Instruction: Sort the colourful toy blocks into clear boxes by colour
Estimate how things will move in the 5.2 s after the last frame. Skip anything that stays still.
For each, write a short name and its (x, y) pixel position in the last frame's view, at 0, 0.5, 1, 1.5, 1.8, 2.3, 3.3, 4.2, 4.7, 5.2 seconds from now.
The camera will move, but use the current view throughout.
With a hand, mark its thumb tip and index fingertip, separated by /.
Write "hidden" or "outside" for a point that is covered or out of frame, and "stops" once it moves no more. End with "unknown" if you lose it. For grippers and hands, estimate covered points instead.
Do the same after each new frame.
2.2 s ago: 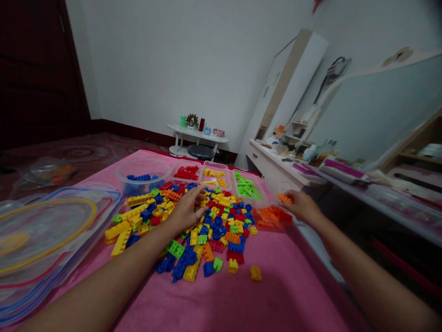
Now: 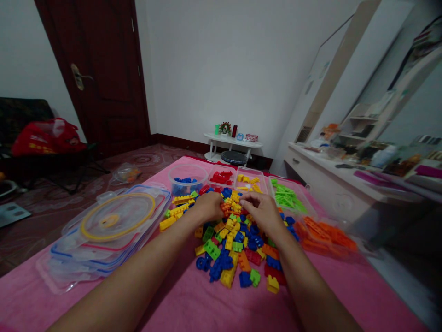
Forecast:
orange toy block: (225, 207) (232, 195) (246, 198) (278, 183) (315, 204) hidden hidden hidden hidden hidden
left hand: (221, 212)/(220, 211) (237, 204)/(236, 203) (236, 197)/(237, 197) (249, 205)/(245, 180) (246, 203)/(244, 183) (231, 194)/(233, 187) (231, 207)/(236, 195) (242, 196)/(240, 198) (244, 199)/(235, 205) (237, 190)/(234, 196)
right hand: (242, 202)/(238, 204) (237, 207)/(235, 196) (239, 205)/(239, 199) (273, 188)/(271, 186) (310, 205)/(316, 209) (292, 203)/(292, 196) (256, 213)/(247, 204) (251, 200)/(251, 197) (244, 205)/(239, 197) (252, 196)/(252, 195)

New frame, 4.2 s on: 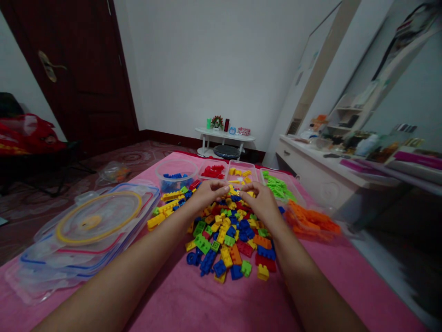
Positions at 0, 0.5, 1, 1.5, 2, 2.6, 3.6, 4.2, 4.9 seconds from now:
left hand: (232, 189)/(231, 190) (234, 192)/(225, 198) (227, 182)/(224, 188) (227, 183)/(226, 183) (232, 206)/(237, 199) (224, 213)/(227, 212) (235, 230)/(238, 216) (211, 202)/(218, 200) (210, 203)/(218, 200)
right hand: (242, 192)/(241, 189) (234, 197)/(229, 189) (242, 188)/(243, 187) (220, 193)/(215, 182) (249, 180)/(247, 176) (264, 211)/(262, 204) (251, 243)/(250, 216) (229, 204)/(231, 202) (199, 259)/(196, 254)

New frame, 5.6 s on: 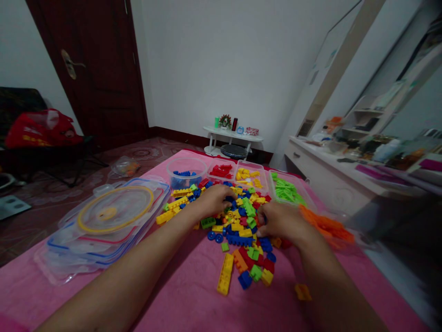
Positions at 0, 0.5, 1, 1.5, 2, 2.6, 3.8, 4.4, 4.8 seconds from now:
bunch of blue toy blocks: hidden hidden (232, 202) (236, 201) (209, 169) hidden hidden hidden hidden
left hand: (230, 205)/(236, 199) (237, 243)/(243, 234) (232, 213)/(233, 216) (240, 181)/(245, 196) (214, 161)/(216, 163) (199, 177)/(198, 177) (213, 193)/(218, 191) (207, 191)/(211, 189) (217, 177)/(220, 176)
right hand: (261, 233)/(264, 225) (263, 217)/(260, 215) (249, 216)/(241, 206) (249, 195)/(245, 189) (246, 193)/(239, 191) (237, 201)/(232, 202) (229, 212)/(224, 213) (230, 211)/(224, 213) (205, 243)/(194, 232)

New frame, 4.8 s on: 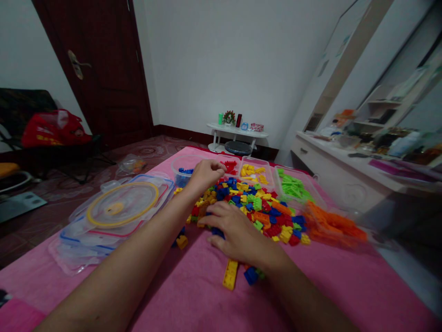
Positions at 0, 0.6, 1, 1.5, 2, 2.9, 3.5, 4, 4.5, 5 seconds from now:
long red toy block: hidden hidden (241, 181) (251, 183) (250, 184) (254, 181) (255, 184) (265, 182) (246, 188) (234, 161)
left hand: (222, 172)/(225, 172) (225, 170)/(228, 171) (235, 179)/(238, 177) (227, 196)/(231, 195) (228, 201)/(237, 199) (241, 195)/(245, 189) (249, 187)/(250, 177) (256, 187)/(254, 168) (259, 196)/(258, 183) (242, 160)/(236, 157)
right hand: (211, 238)/(200, 227) (210, 229)/(208, 231) (243, 185)/(245, 180) (258, 179)/(257, 179) (257, 180)/(256, 179) (261, 179)/(260, 177) (250, 185)/(249, 181) (257, 184)/(258, 178) (256, 186)/(250, 180) (265, 182)/(261, 178)

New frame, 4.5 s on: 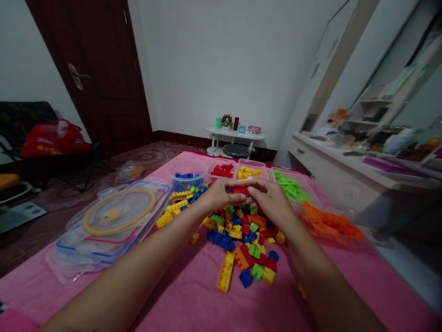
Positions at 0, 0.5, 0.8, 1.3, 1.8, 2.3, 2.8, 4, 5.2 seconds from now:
long red toy block: (239, 191) (228, 164) hidden hidden hidden hidden hidden hidden hidden
left hand: (251, 198)/(251, 185) (235, 164)/(230, 160) (234, 165)/(231, 156) (242, 194)/(247, 193) (251, 188)/(256, 188) (249, 176)/(250, 172) (243, 178)/(250, 182) (243, 189)/(245, 196) (243, 189)/(246, 195)
right hand: (249, 188)/(243, 182) (257, 184)/(253, 180) (255, 188)/(250, 183) (247, 202)/(243, 197) (253, 185)/(250, 184) (253, 181)/(248, 184) (249, 183)/(246, 184) (253, 221)/(251, 210) (250, 212)/(245, 203)

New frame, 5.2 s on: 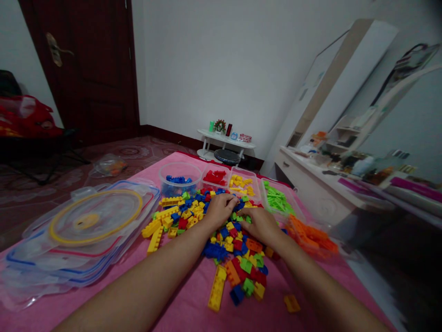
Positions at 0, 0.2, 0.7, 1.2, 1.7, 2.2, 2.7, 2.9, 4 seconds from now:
small green toy block: (247, 219) (257, 211) hidden hidden hidden hidden hidden hidden hidden
left hand: (237, 199)/(239, 205) (237, 199)/(239, 206) (238, 200)/(239, 206) (238, 200)/(239, 206) (238, 201)/(240, 207) (238, 201)/(238, 209) (236, 196)/(239, 203) (231, 189)/(237, 193) (231, 176)/(238, 184)
right hand: (242, 223)/(238, 214) (250, 212)/(248, 207) (267, 230)/(270, 208) (267, 250)/(268, 226) (276, 232)/(273, 220) (277, 231)/(271, 220) (265, 215)/(258, 210) (257, 205)/(248, 200) (244, 224)/(247, 208)

